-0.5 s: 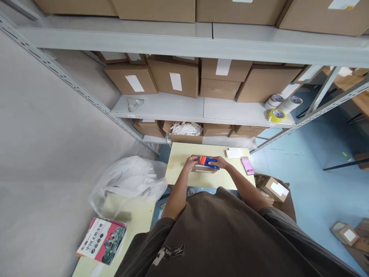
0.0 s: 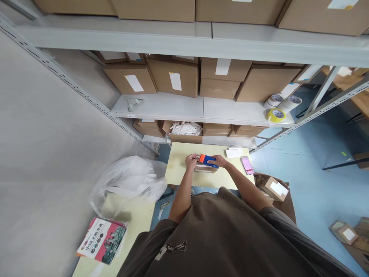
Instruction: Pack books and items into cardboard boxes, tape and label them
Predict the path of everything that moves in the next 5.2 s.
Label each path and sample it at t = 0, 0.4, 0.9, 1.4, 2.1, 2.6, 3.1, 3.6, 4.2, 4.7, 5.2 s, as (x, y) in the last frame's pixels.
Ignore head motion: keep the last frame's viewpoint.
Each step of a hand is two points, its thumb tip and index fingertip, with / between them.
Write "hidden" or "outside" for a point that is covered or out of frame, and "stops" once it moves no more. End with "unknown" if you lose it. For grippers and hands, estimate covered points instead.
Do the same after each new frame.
blue and orange tape dispenser: (208, 161) (214, 161) (218, 162) (215, 160) (216, 157) (214, 158) (215, 156) (213, 150) (213, 160) stops
left hand: (198, 158)/(198, 155) (184, 156)/(184, 155) (182, 156)/(181, 153) (180, 156)/(179, 154) (179, 155)/(176, 152) (190, 164)/(179, 154) (192, 161)/(180, 151) (193, 161)/(182, 151) (190, 163)/(176, 153) (190, 164)/(182, 158) unknown
right hand: (207, 162)/(211, 163) (213, 165)/(221, 165) (216, 164)/(223, 165) (213, 162)/(221, 162) (215, 157)/(222, 159) (211, 160)/(219, 161) (213, 157)/(220, 160) (212, 150)/(217, 154) (210, 161)/(217, 162) stops

